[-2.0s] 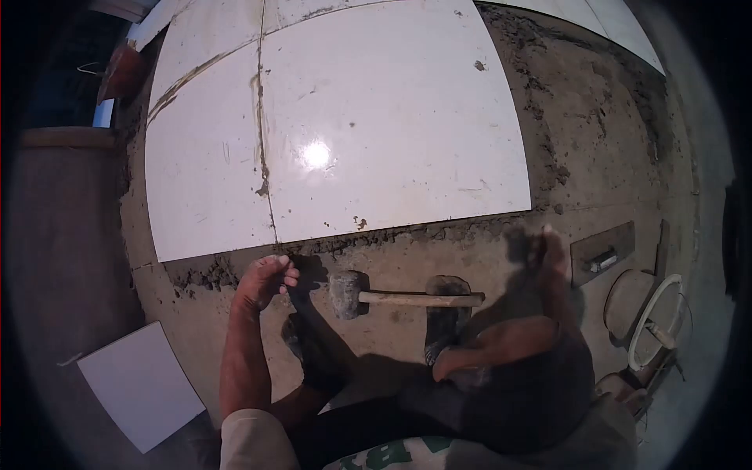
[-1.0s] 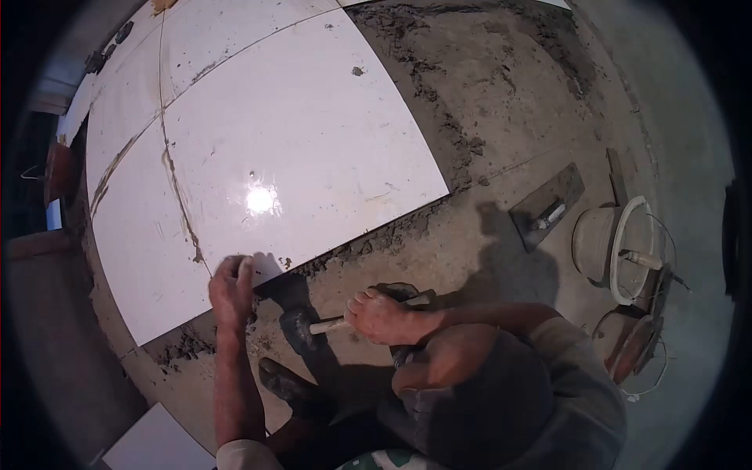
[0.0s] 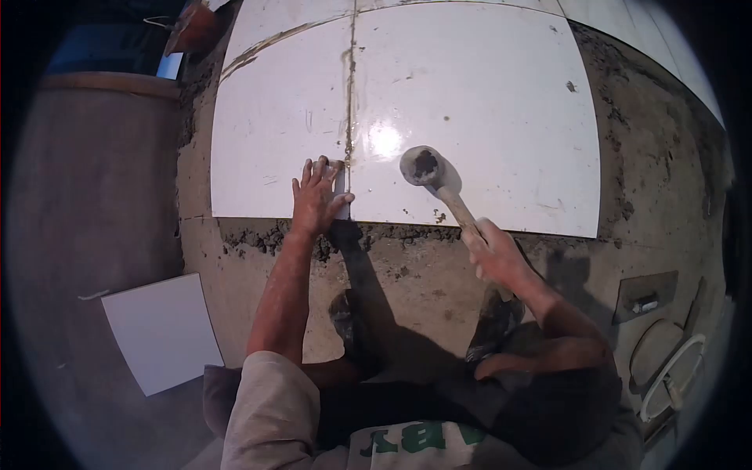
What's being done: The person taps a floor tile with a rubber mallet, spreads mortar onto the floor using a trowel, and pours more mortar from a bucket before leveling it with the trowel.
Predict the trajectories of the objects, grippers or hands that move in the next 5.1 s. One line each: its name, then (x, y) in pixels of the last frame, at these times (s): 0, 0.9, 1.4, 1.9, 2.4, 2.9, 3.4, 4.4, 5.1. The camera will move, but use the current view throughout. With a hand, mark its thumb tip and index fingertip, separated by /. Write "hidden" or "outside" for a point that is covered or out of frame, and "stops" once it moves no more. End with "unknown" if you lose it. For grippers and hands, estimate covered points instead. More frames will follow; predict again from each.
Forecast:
rubber mallet with wooden handle: (443, 193) (446, 190) (446, 193) (449, 193) (457, 168) (475, 152) (472, 147) (480, 157) (487, 277)
right hand: (465, 235)/(474, 244) (468, 253)/(484, 257) (468, 253)/(482, 255) (472, 247)/(482, 255) (485, 236)/(489, 245) (496, 217)/(502, 226) (496, 216)/(503, 226) (498, 232)/(502, 232) (512, 320)/(523, 318)

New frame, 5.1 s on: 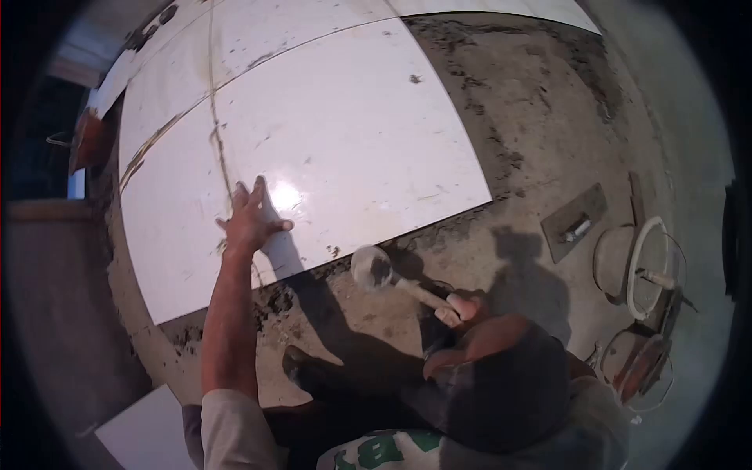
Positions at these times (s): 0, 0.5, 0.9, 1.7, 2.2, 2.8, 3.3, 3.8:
rubber mallet with wooden handle: (402, 283) (393, 281) (374, 224) (274, 116) (292, 127) (296, 139) (313, 167) (288, 170)
left hand: (290, 227)/(258, 179) (291, 229)/(250, 184) (291, 226)/(248, 181) (290, 226)/(244, 178) (290, 227)/(247, 182) (290, 231)/(248, 179) (291, 227)/(241, 187) (288, 223)/(242, 187)
right hand: (441, 310)/(453, 303) (439, 303)/(453, 293) (429, 257)/(444, 253) (328, 158)/(344, 159) (352, 175)/(365, 177) (351, 186)/(365, 187) (369, 213)/(384, 215) (348, 209)/(364, 203)

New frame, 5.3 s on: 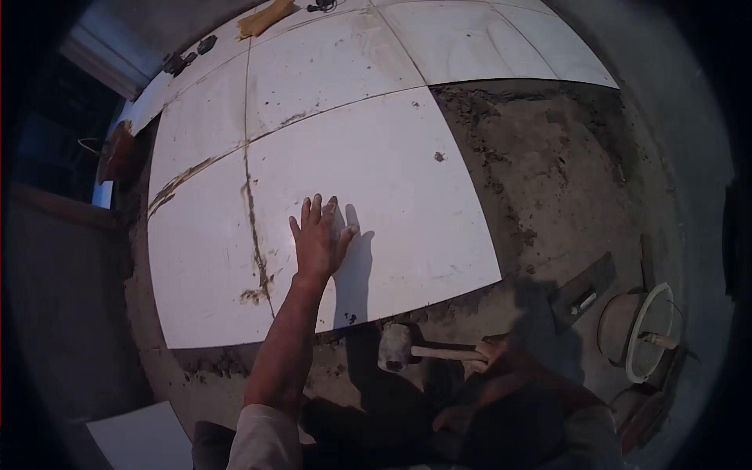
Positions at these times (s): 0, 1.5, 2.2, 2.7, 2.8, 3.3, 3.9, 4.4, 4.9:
rubber mallet with wooden handle: (423, 351) (481, 324) (572, 205) (598, 144) (592, 144) (570, 134) (562, 85) (571, 81) (562, 83)
left hand: (352, 229)/(331, 201) (349, 170)/(312, 164) (439, 174)/(403, 160) (474, 146)/(444, 129) (456, 159)/(428, 147) (462, 168)/(441, 156) (470, 155)/(446, 138) (467, 150)/(441, 131) (465, 149)/(441, 127)
right hand: (469, 367)/(482, 352) (477, 339)/(486, 305) (589, 192)/(579, 185) (612, 127)/(608, 124) (615, 131)/(606, 129) (599, 141)/(582, 131) (589, 69)/(577, 73) (598, 72)/(585, 72) (589, 74)/(577, 74)

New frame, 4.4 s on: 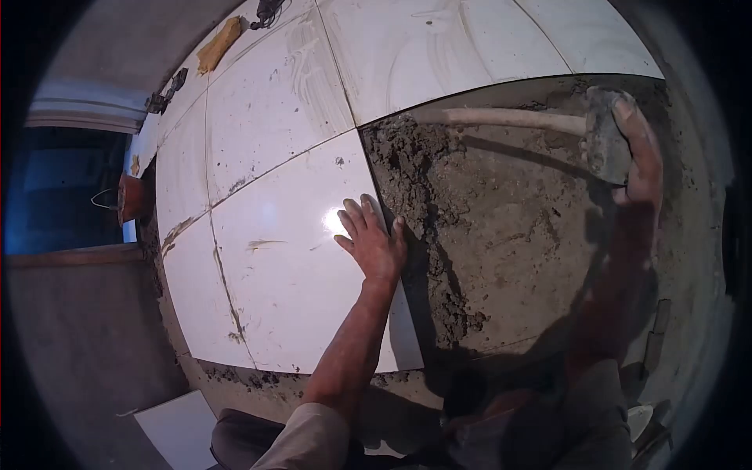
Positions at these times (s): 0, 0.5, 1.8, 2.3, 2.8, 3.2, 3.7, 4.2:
rubber mallet with wooden handle: (558, 122) (530, 135) (552, 151) (564, 146) (532, 165) (467, 175) (459, 165) (499, 154)
right hand: (617, 108)/(593, 95) (589, 119)/(573, 104) (608, 136)/(584, 130) (619, 138)/(599, 128) (582, 144)/(570, 136) (494, 152)/(496, 149) (482, 145)/(491, 142) (522, 137)/(526, 133)

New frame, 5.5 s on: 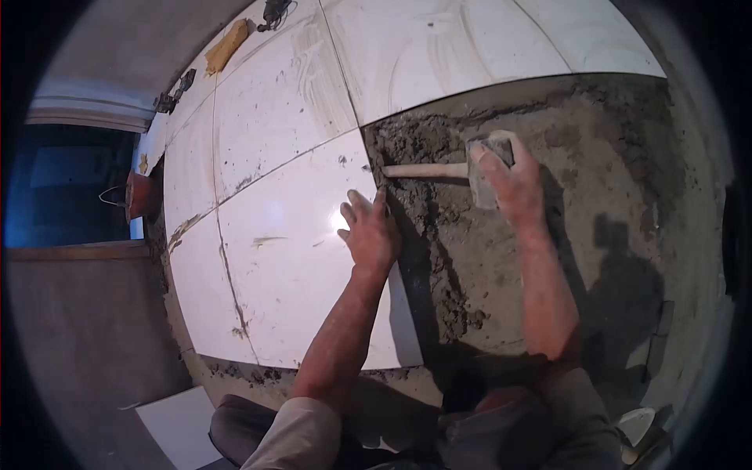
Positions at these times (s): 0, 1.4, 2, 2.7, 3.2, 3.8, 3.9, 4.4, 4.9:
rubber mallet with wooden handle: (456, 170) (461, 180) (546, 199) (543, 214) (548, 260) (536, 393) (525, 399) (420, 458) hidden
left hand: (392, 222)/(381, 191) (388, 222)/(380, 194) (375, 212)/(355, 184) (368, 142)/(350, 124) (339, 193)/(323, 171) (423, 273)/(417, 228) (376, 300)/(376, 261) (256, 302)/(266, 275) (253, 359)/(278, 324)
right hand: (482, 149)/(486, 144) (486, 167)/(491, 156) (605, 205)/(586, 197) (599, 221)/(582, 211) (611, 276)/(594, 258) (574, 435)/(573, 411) (565, 436)/(564, 414) outside (466, 441)/(492, 426)

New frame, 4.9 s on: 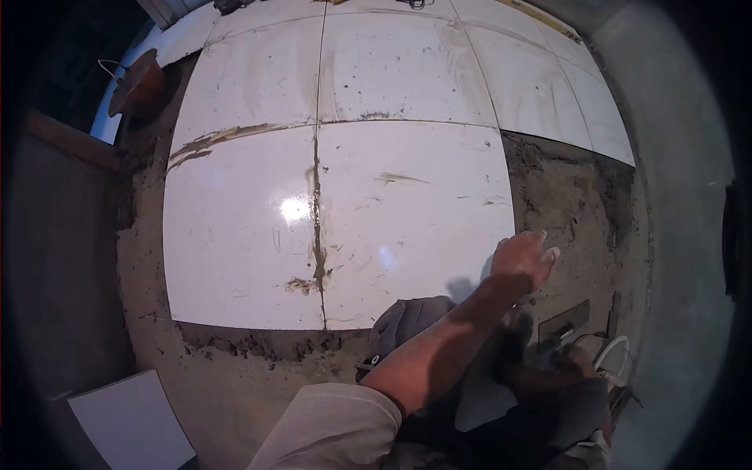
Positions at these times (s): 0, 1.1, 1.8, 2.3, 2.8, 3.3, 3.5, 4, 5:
rubber mallet with wooden handle: hidden (587, 384) (538, 370) (534, 372) (536, 367) (520, 187) (503, 170) (488, 158) (489, 168)
left hand: (555, 251)/(537, 235) (505, 391)/(480, 380) (392, 270)/(378, 248) (400, 305)/(388, 285) (432, 317)/(414, 296) (436, 210)/(396, 182) (441, 211)/(391, 184) (446, 216)/(397, 185) (446, 216)/(397, 186)
right hand: (562, 348)/(569, 338) (586, 389)/(579, 383) (542, 381)/(546, 379) (532, 380)/(535, 378) (537, 379)/(542, 376) (530, 207)/(529, 217) (513, 183)/(514, 194) (502, 168)/(505, 180) (505, 178)/(508, 188)

